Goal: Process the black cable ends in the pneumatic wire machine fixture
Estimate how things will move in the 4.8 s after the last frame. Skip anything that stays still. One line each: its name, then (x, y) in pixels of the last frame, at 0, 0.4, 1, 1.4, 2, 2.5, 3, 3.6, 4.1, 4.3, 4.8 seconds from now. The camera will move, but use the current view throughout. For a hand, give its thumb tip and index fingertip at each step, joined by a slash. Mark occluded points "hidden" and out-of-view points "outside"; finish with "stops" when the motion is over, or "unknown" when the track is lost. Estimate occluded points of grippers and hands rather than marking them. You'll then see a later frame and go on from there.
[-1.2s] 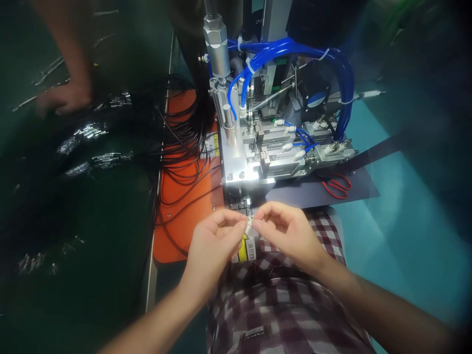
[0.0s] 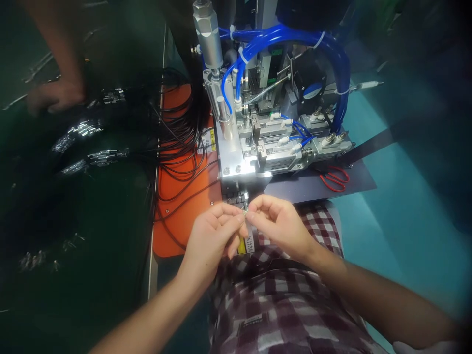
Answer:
left hand: (246, 215)/(243, 221) (247, 217)/(243, 223) (246, 213)/(241, 221) (248, 216)/(243, 224) (242, 205)/(248, 205) (233, 201)/(244, 195) (233, 202)/(245, 196) (233, 201)/(245, 196) (234, 201)/(245, 197) (235, 202)/(245, 201) (234, 203)/(244, 201)
right hand: (245, 215)/(251, 219) (246, 215)/(253, 219) (251, 208)/(254, 216) (246, 213)/(256, 223) (252, 193)/(259, 205) (249, 190)/(255, 202) (249, 188)/(255, 200) (249, 192)/(253, 199) (250, 192)/(254, 200) stops

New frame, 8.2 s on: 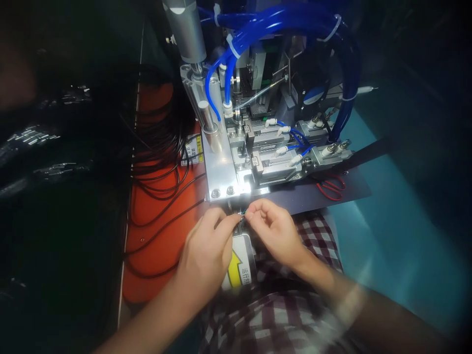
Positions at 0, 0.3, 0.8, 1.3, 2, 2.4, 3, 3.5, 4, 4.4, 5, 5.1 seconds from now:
right hand: (248, 214)/(249, 220) (248, 214)/(249, 220) (248, 215)/(250, 221) (251, 215)/(252, 222) (247, 215)/(250, 219) (246, 214)/(248, 220) (244, 212)/(245, 217) (246, 212)/(248, 218) (239, 210)/(245, 217) (245, 212)/(252, 219) stops

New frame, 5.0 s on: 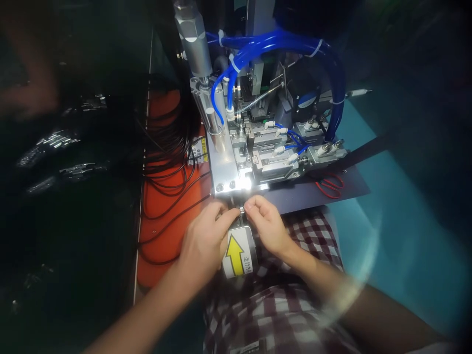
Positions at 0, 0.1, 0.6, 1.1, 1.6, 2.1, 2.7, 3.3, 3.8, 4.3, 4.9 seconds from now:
black cable with stripped wire ends: (156, 263) (155, 262) (154, 267) (152, 265) (149, 258) (150, 251) (150, 246) (151, 223) (167, 215) stops
black cable with stripped wire ends: hidden hidden hidden hidden hidden hidden hidden hidden (114, 274) (131, 299) (175, 266)
left hand: (227, 221)/(238, 213) (228, 220)/(239, 213) (224, 222)/(237, 215) (218, 224)/(231, 219) (198, 229)/(210, 220) (190, 241)/(210, 218) (191, 237)/(209, 217) (185, 204)/(205, 189) (104, 313)/(109, 301) (140, 318)/(135, 308) (116, 327)/(120, 300)
right hand: (246, 204)/(252, 216) (246, 204)/(252, 217) (246, 204)/(254, 218) (245, 205)/(254, 217) (245, 206)/(254, 217) (244, 206)/(253, 216) (285, 243)/(294, 253) (292, 263)/(301, 269) (274, 296)/(285, 300) outside (236, 310)/(257, 336)

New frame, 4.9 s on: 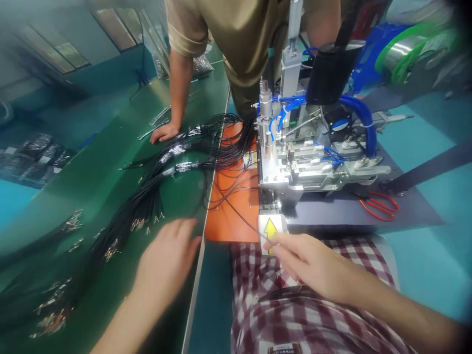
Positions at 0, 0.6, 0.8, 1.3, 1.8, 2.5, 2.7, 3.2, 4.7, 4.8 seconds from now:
black cable with stripped wire ends: (237, 212) (227, 204) (230, 207) (232, 207) (230, 204) (231, 204) (231, 204) (229, 207) (230, 201) (232, 199)
left hand: (201, 241)/(202, 231) (270, 228)/(269, 230) (288, 217)/(294, 212) (288, 214)/(287, 207) (283, 215)/(281, 220) (281, 208)/(281, 208) (280, 207)/(281, 210) (279, 208)/(276, 209) (276, 210)/(271, 219) (277, 210)/(271, 219)
right hand: (271, 247)/(283, 269) (289, 214)/(295, 226) (292, 211)/(294, 223) (290, 208)/(294, 215) (288, 207)/(289, 214) (281, 207)/(284, 213) (282, 209)/(285, 214) (285, 212)/(285, 217) (279, 202)/(283, 209) (278, 201)/(282, 209)

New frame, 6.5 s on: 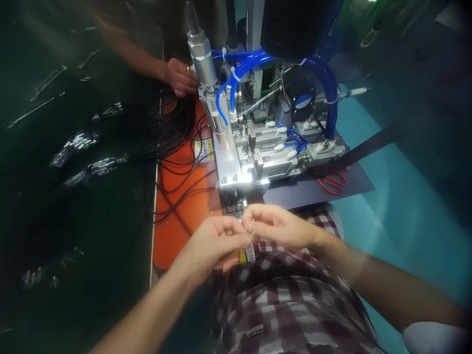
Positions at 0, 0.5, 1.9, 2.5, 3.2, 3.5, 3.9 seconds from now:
left hand: (253, 239)/(244, 244) (246, 223)/(237, 232) (243, 219)/(238, 231) (241, 214)/(237, 226) (246, 213)/(239, 224) (243, 216)/(243, 221) (244, 212)/(238, 224)
right hand: (244, 228)/(249, 232) (246, 213)/(247, 221) (249, 223)/(249, 228) (245, 216)/(248, 223) (243, 210)/(253, 223) stops

